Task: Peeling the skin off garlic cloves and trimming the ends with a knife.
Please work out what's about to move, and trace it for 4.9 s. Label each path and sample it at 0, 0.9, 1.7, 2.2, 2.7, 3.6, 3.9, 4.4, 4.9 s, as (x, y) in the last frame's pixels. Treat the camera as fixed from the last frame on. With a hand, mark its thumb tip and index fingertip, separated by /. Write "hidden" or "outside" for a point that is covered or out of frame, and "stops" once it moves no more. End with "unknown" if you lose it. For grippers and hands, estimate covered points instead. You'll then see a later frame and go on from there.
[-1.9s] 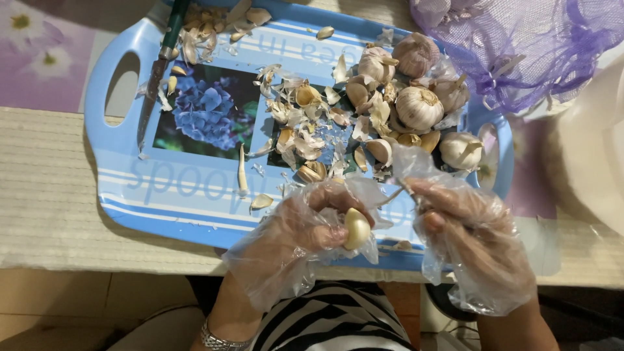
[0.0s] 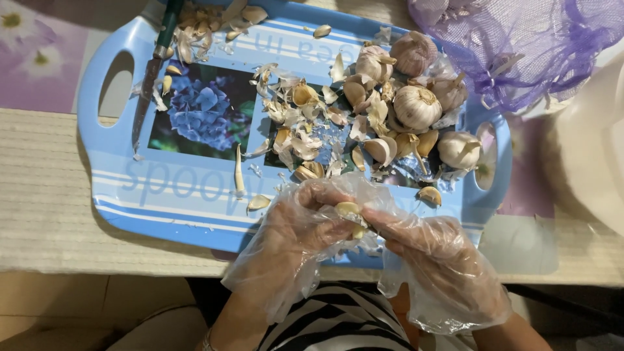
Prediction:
small metal paring knife: (376, 230) (388, 214) (378, 231) (375, 237) (382, 224) (381, 228) (380, 228) (374, 231) (382, 227)
left hand: (338, 222)/(342, 204) (349, 226)/(359, 198) (349, 220)/(345, 197) (338, 215)/(336, 194) (340, 202)/(348, 197) (342, 212)/(346, 201) (346, 221)/(344, 197) (335, 210)/(339, 194) (342, 221)/(338, 197)
right hand: (394, 249)/(371, 219) (419, 236)/(409, 212) (394, 252)/(385, 226) (386, 264)/(372, 226) (402, 239)/(389, 219) (401, 264)/(367, 208) (416, 292)/(357, 207) (394, 277)/(362, 208) (391, 245)/(364, 215)

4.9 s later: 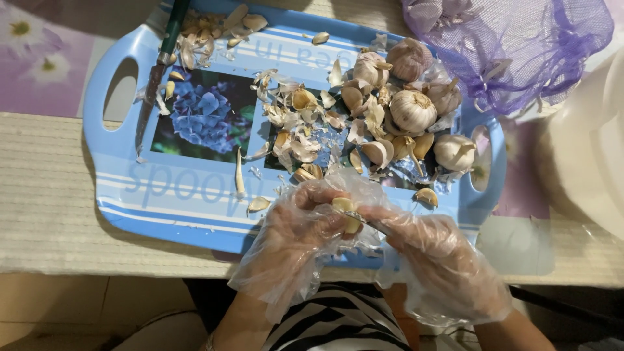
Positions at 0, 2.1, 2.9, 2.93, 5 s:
peeled pale garlic clove: (347, 214) (355, 221) (351, 198) (351, 197) (346, 184)
small metal paring knife: (378, 227) (384, 213) (385, 192) (385, 191) (374, 187)
left hand: (339, 223)/(336, 199) (350, 232)/(350, 185) (340, 217)/(347, 191) (337, 218)/(343, 190) (336, 200)/(345, 178)
right hand: (388, 245)/(361, 215) (424, 242)/(405, 213) (440, 181)/(401, 187) (437, 172)/(401, 186) (396, 196)/(389, 196)

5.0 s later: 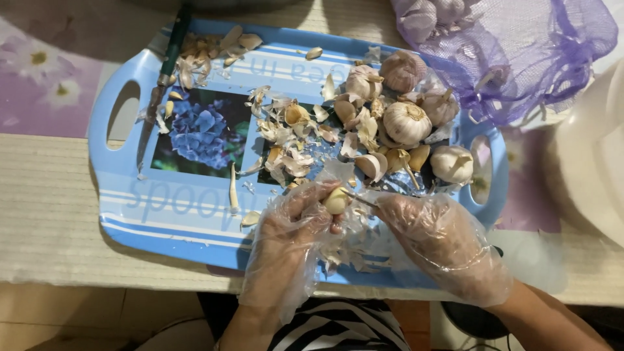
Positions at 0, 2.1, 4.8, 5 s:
peeled pale garlic clove: (336, 201) (331, 202) (341, 214) (341, 215)
small metal paring knife: (369, 203) (374, 211) (368, 232) (370, 231)
left hand: (326, 217)/(337, 194) (321, 222)/(327, 185) (284, 227)/(321, 192) (317, 234)/(333, 194)
right hand: (390, 212)/(384, 212) (388, 237)/(374, 207) (379, 252)/(358, 217) (390, 254)/(353, 224)

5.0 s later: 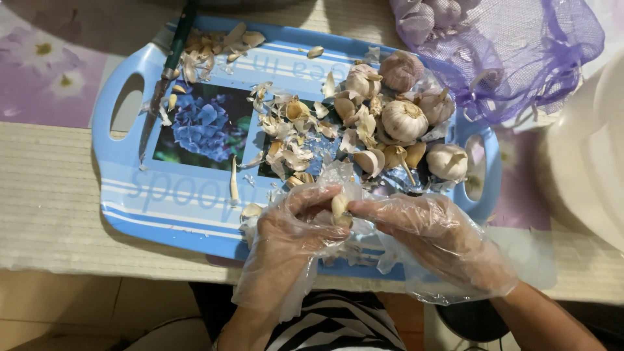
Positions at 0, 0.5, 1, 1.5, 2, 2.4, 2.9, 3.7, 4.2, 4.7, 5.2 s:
peeled pale garlic clove: (340, 209) (344, 212) (349, 218) (345, 211) (338, 214) (336, 217) (342, 216) (344, 222) (341, 203) (338, 208) (348, 221)
small metal paring knife: (369, 220) (378, 214) (383, 192) (370, 228) (364, 228) (368, 223) (372, 218) (391, 189) (364, 225) (368, 214) (372, 204)
left hand: (316, 226)/(332, 188) (345, 236)/(341, 194) (350, 248)/(348, 206) (274, 215)/(326, 187) (344, 226)/(331, 192) (347, 238)/(328, 195) (352, 237)/(329, 190) (333, 238)/(345, 203) (341, 224)/(334, 182) (339, 226)/(333, 192) (349, 236)/(339, 188)
right hand: (388, 242)/(353, 213) (413, 219)/(385, 208) (404, 215)/(381, 184) (378, 253)/(354, 216) (371, 237)/(356, 208) (401, 210)/(356, 212) (400, 207)/(366, 209) (407, 207)/(385, 178) (384, 240)/(352, 212) (374, 214)/(385, 199) (399, 223)/(364, 195)

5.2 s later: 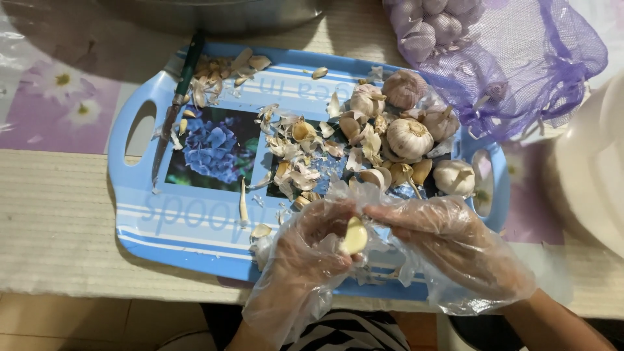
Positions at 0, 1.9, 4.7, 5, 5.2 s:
peeled pale garlic clove: (355, 237) (351, 229) (341, 207) stops
small metal paring knife: (378, 223) (383, 223) hidden (370, 223) (359, 230)
left hand: (356, 253)/(345, 204) (349, 250)/(351, 213) (303, 237)/(349, 209) (329, 243)/(323, 197) (313, 229)/(321, 197)
right hand: (406, 242)/(370, 214) (420, 218)/(376, 212) (375, 240)/(366, 243) (385, 234)/(376, 237) (372, 239)/(368, 241)

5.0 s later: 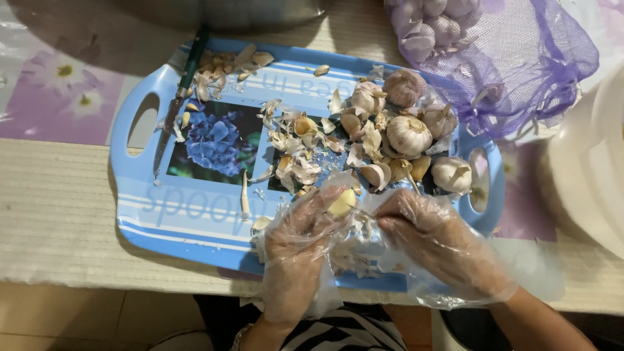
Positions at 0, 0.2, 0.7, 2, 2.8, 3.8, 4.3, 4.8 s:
peeled pale garlic clove: (341, 203) (344, 201) (344, 202) (345, 227) (356, 236) (316, 199) (311, 196) (310, 194)
small metal paring knife: (371, 216) (360, 223) (359, 224) hidden hidden (361, 198) (345, 203) hidden
left hand: (330, 236)/(325, 191) (315, 221)/(323, 190) (323, 227)/(326, 197) (320, 233)/(336, 212) (348, 240)/(343, 202) (307, 208)/(309, 185) (306, 205)/(305, 187) (310, 207)/(300, 190)
right hand: (385, 227)/(376, 230) (373, 232)/(369, 234) (375, 235)/(367, 244) (365, 203)/(356, 211) (365, 224)/(370, 237) (379, 201)/(385, 182) (395, 216)/(363, 208) (376, 215)/(344, 204)

